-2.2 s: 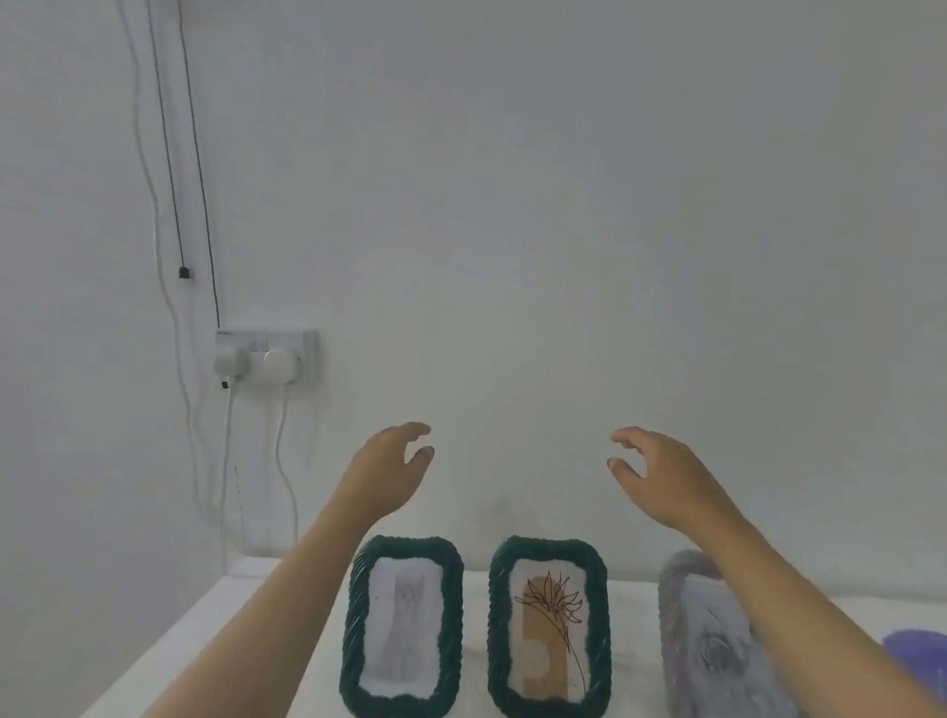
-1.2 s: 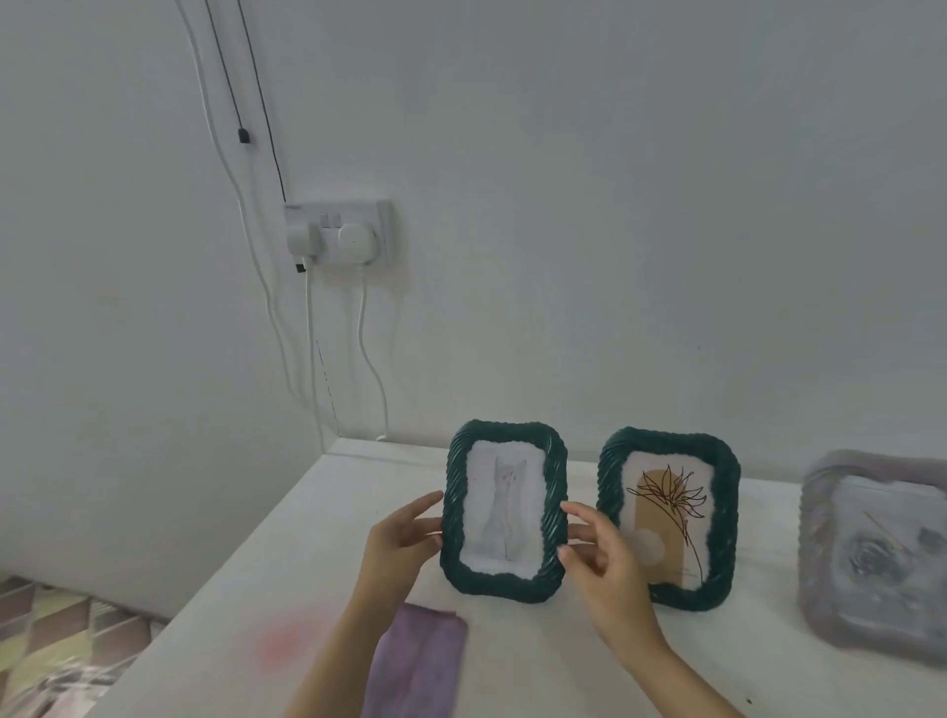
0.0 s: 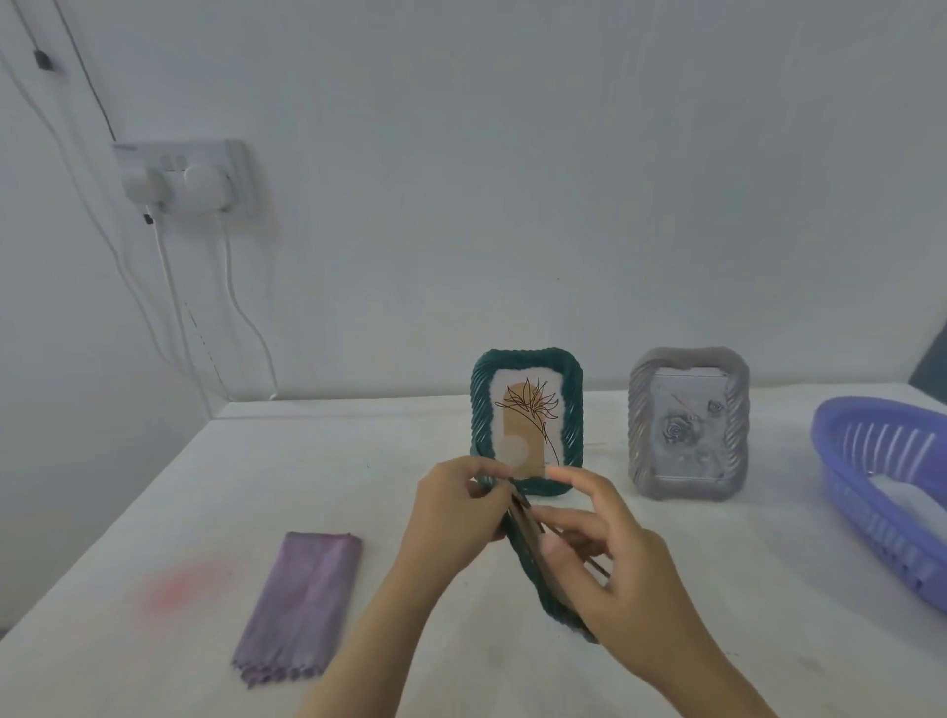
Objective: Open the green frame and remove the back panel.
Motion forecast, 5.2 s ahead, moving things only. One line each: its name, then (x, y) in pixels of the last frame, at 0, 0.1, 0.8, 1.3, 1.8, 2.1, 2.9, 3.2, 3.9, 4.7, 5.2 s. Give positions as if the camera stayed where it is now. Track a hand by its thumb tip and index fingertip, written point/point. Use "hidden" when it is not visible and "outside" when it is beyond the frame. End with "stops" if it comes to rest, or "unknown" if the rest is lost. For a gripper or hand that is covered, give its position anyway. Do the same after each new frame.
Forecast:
green picture frame: (542, 563) (528, 554) (530, 606) stops
brown cardboard back panel: (545, 551) (540, 554) (527, 604) stops
left hand: (499, 484)/(518, 473) (480, 499)/(506, 482) (454, 570)/(468, 539) (522, 662)/(509, 554) (520, 665)/(476, 518) (517, 662)/(482, 514) (517, 660)/(477, 515) (510, 672)/(499, 580) (489, 715)/(491, 678) (479, 660)/(480, 657) (502, 682)/(468, 588)
right hand: (539, 535)/(541, 476) (590, 500)/(582, 465) (583, 584)/(581, 538) (535, 656)/(541, 546) (539, 659)/(555, 510) (540, 661)/(552, 510) (539, 656)/(550, 511) (553, 681)/(550, 577) (580, 706)/(568, 665) (589, 676)/(564, 626) (568, 639)/(566, 590)

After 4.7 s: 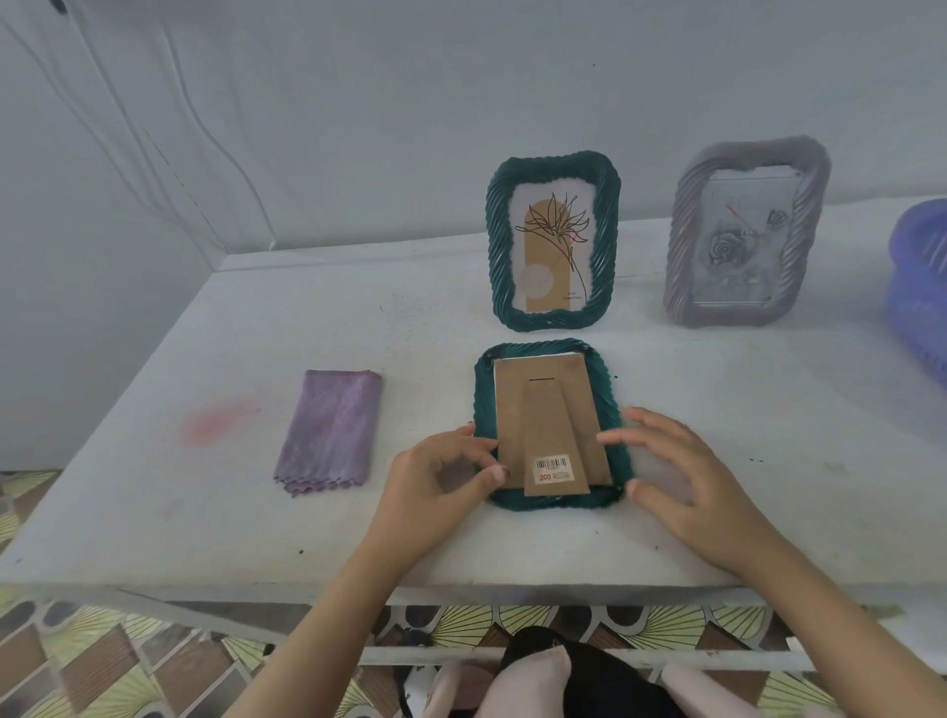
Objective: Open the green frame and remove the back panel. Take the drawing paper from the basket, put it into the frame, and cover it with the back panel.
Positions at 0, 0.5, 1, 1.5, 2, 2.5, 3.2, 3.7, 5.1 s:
brown cardboard back panel: (549, 423) (546, 423) (554, 411) (542, 412) (547, 409) (542, 410) (546, 409) (416, 315) (391, 327)
paper with faint cat sketch: hidden hidden hidden hidden hidden hidden (478, 377) (478, 377) (526, 415)
left hand: (504, 469)/(505, 467) (527, 487)/(490, 413) (525, 487)/(506, 412) (526, 489)/(494, 404) (525, 494)/(502, 402) (523, 490)/(486, 383) (524, 488)/(510, 397) (397, 381)/(392, 311) (502, 425)/(494, 357)
right hand: (613, 480)/(590, 438) (592, 451)/(591, 410) (598, 448)/(603, 407) (593, 445)/(594, 401) (590, 441)/(599, 412) (586, 445)/(587, 392) (582, 448)/(584, 394) (456, 326)/(443, 287) (541, 398)/(551, 348)

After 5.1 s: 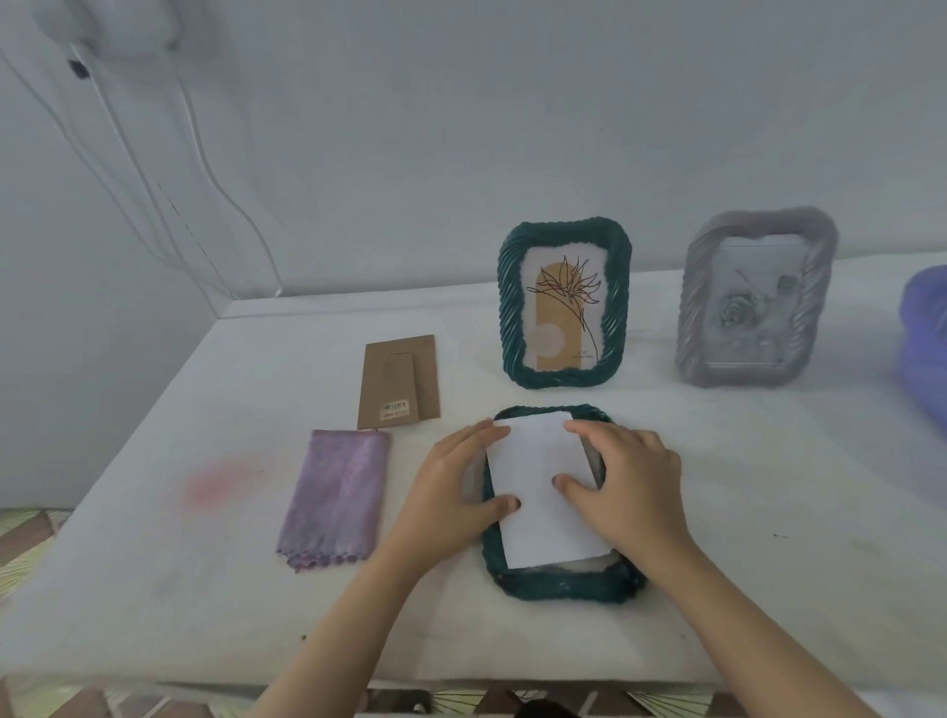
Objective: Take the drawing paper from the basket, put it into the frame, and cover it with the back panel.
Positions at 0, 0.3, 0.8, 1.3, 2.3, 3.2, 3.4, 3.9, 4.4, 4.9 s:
paper with faint cat sketch: (545, 490) (545, 491) (547, 489) (627, 452) (927, 478) (913, 489) stops
paper with gray cat drawing: hidden hidden hidden outside outside outside outside outside outside (807, 383)
left hand: (517, 495)/(508, 422) (518, 497)/(508, 415) (509, 490)/(514, 418) (580, 464)/(596, 429) (898, 500)/(858, 439) outside outside outside outside (759, 386)/(798, 366)
right hand: (557, 466)/(565, 412) (552, 466)/(558, 412) (565, 454)/(564, 407) (670, 432)/(667, 414) outside outside outside outside outside (891, 412)/(901, 386)

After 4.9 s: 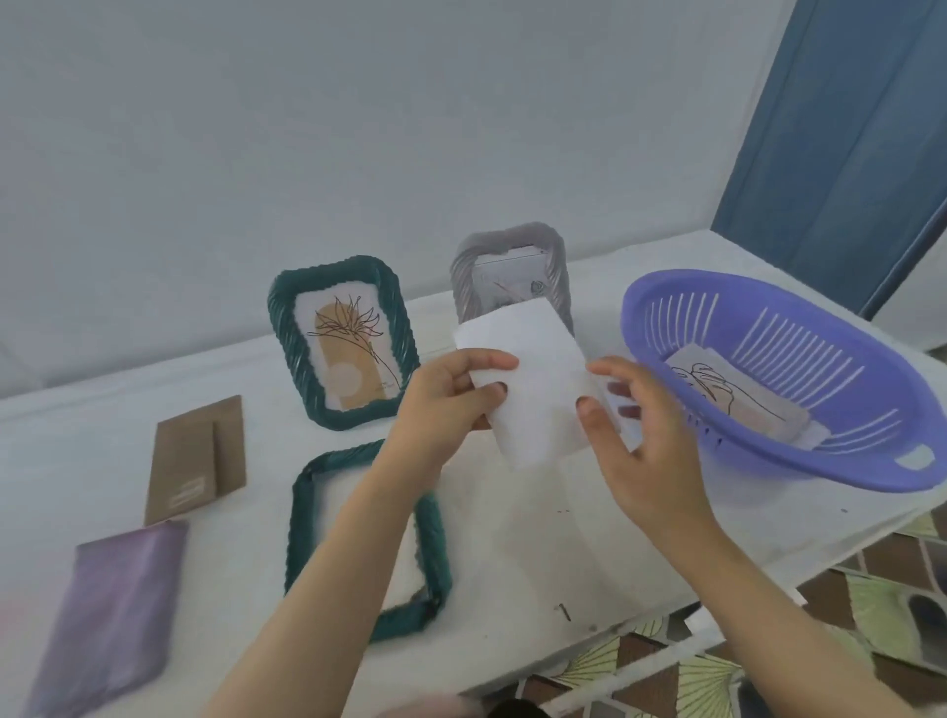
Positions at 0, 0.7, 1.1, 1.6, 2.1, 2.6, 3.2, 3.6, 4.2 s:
brown cardboard back panel: (195, 457) (195, 457) (195, 457) (195, 457) (195, 457) (195, 457) (207, 450) (210, 448) (335, 505)
paper with gray cat drawing: (530, 380) (355, 533) (375, 534) (376, 537) (372, 535) (380, 544) stops
left hand: (499, 391)/(517, 368) (320, 533)/(310, 499) (323, 531)/(319, 511) (322, 532)/(318, 488) (295, 524)/(300, 490) (133, 502)/(110, 484) (207, 480)/(142, 463) (188, 490)/(171, 448) (314, 562)/(283, 518)
right hand: (579, 394)/(582, 371) (395, 500)/(392, 490) (414, 493)/(394, 483) (397, 503)/(391, 470) (394, 502)/(391, 473) (395, 496)/(394, 469) (396, 502)/(393, 469) (400, 504)/(392, 469) (371, 501)/(358, 457)

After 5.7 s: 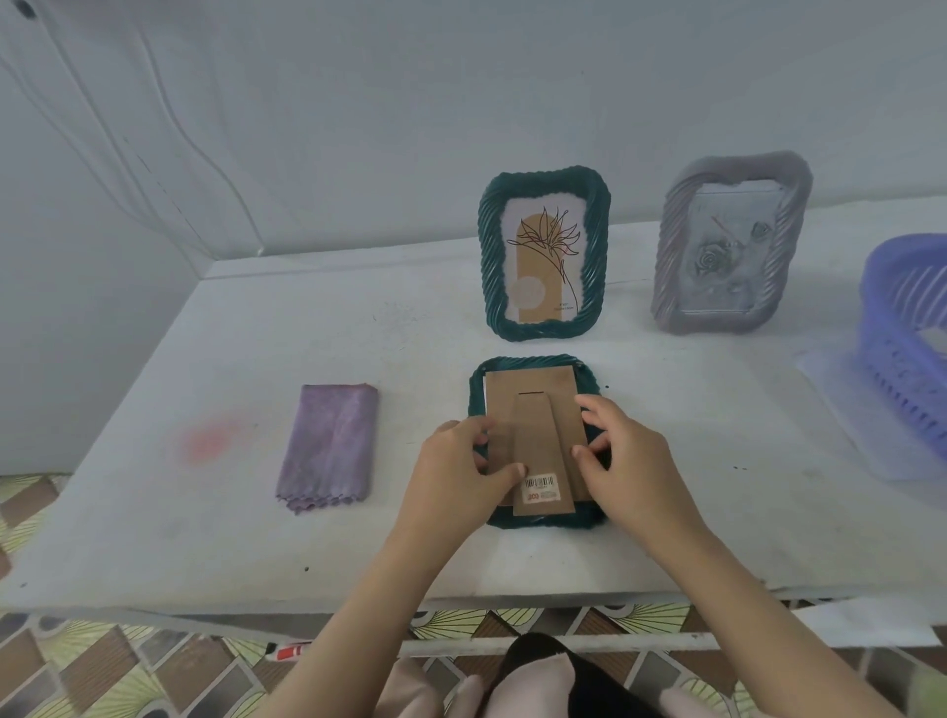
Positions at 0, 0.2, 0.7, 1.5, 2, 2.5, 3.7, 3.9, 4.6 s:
brown cardboard back panel: (536, 438) (534, 437) (530, 439) (538, 444) (541, 450) stops
left hand: (522, 457)/(497, 406) (523, 457)/(495, 397) (516, 473)/(494, 387) (519, 441)/(492, 378) (513, 451)/(497, 385) (510, 437)/(502, 402) (497, 418)/(494, 375) (496, 432)/(510, 412) (491, 517)/(522, 449)
right hand: (575, 440)/(577, 383) (576, 441)/(575, 381) (566, 444)/(573, 379) (573, 422)/(574, 369) (571, 436)/(570, 373) (573, 433)/(572, 383) (570, 422)/(561, 372) (573, 436)/(559, 392) (594, 528)/(561, 468)

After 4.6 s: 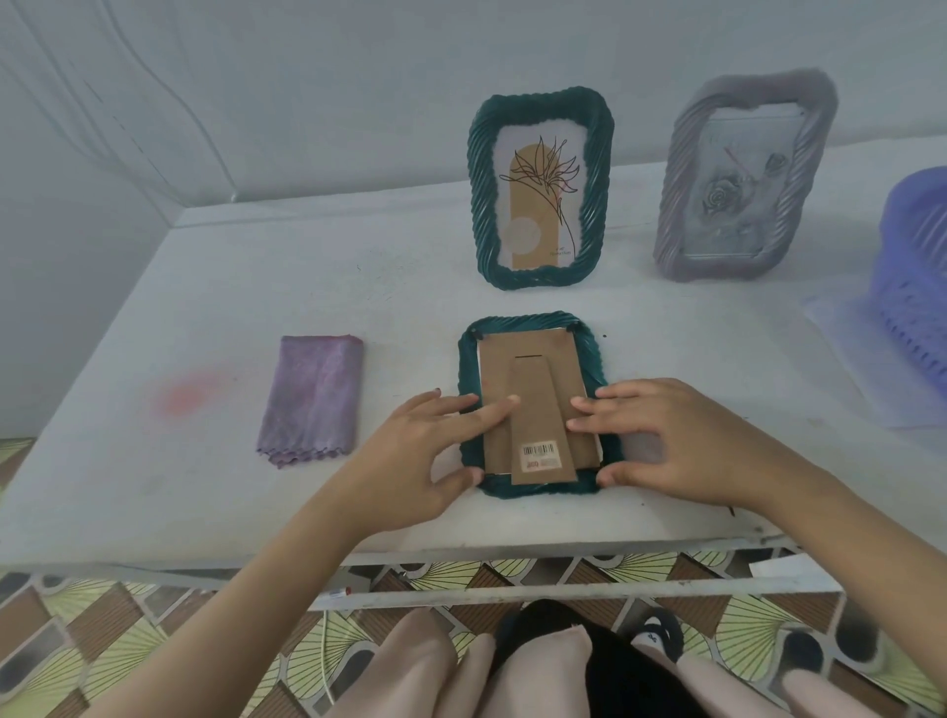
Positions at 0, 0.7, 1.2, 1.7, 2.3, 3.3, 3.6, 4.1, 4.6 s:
green picture frame: (537, 404) (537, 404) (537, 404) (537, 404) (537, 404) (551, 400) (564, 377) (487, 385) (538, 413)
brown cardboard back panel: (536, 403) (536, 403) (536, 403) (536, 403) (536, 403) (546, 398) (558, 379) hidden hidden
paper with gray cat drawing: hidden hidden hidden hidden hidden hidden hidden (496, 384) (538, 409)
left hand: (482, 468)/(514, 398) (491, 479)/(501, 443) (494, 475)/(499, 446) (497, 469)/(503, 448) (495, 465)/(510, 444) (519, 464)/(498, 378) (516, 357)/(502, 287) (441, 339)/(450, 284) (458, 395)/(471, 345)
right hand: (588, 477)/(556, 418) (587, 479)/(558, 426) (588, 480)/(563, 430) (593, 458)/(589, 440) (595, 469)/(565, 428) (603, 427)/(625, 352) (604, 389)/(637, 308) (590, 386)/(586, 336) (598, 410)/(605, 346)

